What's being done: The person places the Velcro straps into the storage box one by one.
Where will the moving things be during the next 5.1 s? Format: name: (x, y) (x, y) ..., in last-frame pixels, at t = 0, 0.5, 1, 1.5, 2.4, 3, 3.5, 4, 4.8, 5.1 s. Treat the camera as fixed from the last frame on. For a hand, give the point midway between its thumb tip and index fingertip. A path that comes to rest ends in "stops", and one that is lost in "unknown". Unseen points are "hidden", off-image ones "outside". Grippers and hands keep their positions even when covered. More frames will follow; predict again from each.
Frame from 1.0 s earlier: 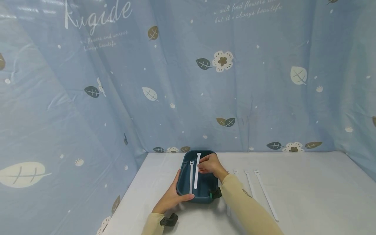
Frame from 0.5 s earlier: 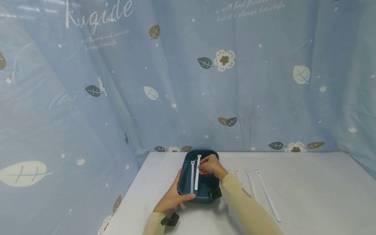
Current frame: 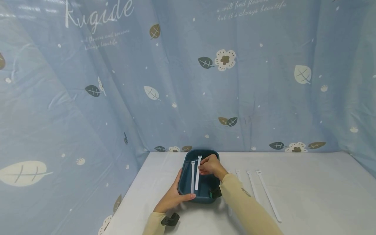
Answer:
right hand: (198, 168) (198, 169) (198, 169) (198, 169) (197, 171) (196, 169) (197, 161) (213, 157) (242, 156) (249, 156)

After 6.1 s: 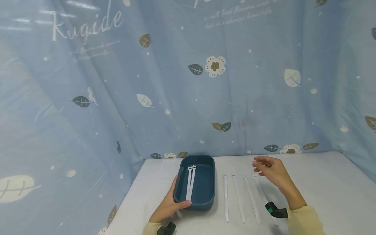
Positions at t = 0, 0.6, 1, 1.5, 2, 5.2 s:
right hand: (253, 162) (258, 170) (259, 174) (258, 180) (257, 185) unknown

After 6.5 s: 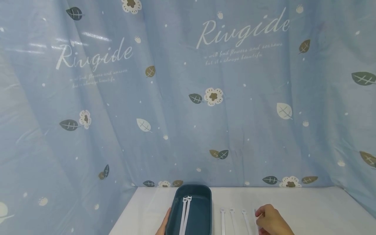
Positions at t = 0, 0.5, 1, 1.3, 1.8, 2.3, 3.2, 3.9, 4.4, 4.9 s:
white Velcro strap: (258, 227) (254, 225) (252, 226) (251, 226) (249, 225) (246, 220) (234, 211) (221, 205) (211, 202) (205, 201)
right hand: (258, 224) (255, 221) (252, 219) (250, 216) (249, 215) (247, 211) (235, 200) (222, 194) (213, 192) (206, 191)

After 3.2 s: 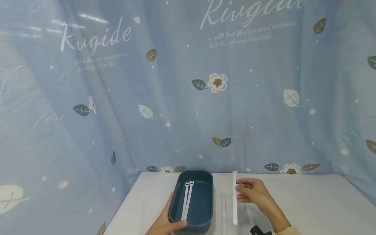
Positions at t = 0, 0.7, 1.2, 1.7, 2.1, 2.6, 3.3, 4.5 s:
white Velcro strap: (235, 198) (222, 192) (213, 190) (207, 188) (202, 188) (198, 190) (194, 191) (193, 193)
right hand: (236, 188) (224, 182) (215, 180) (208, 179) (203, 179) (199, 182) (195, 183) (194, 185)

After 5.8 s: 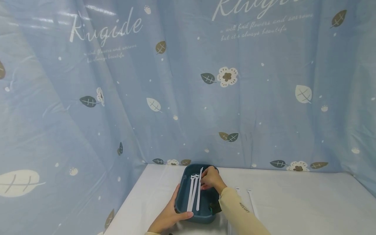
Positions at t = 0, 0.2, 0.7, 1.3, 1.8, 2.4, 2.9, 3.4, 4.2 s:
right hand: (200, 182) (200, 182) (200, 182) (200, 183) (200, 181) (205, 174) (218, 169) (236, 172) (253, 181)

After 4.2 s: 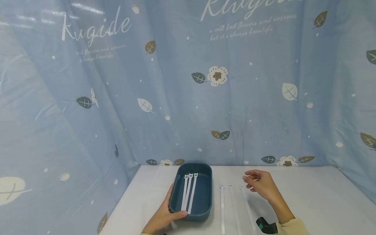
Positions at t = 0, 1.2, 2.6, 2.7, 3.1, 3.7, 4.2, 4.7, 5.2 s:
right hand: (244, 177) (249, 187) (247, 196) (247, 197) (247, 199) (247, 200) (249, 199) stops

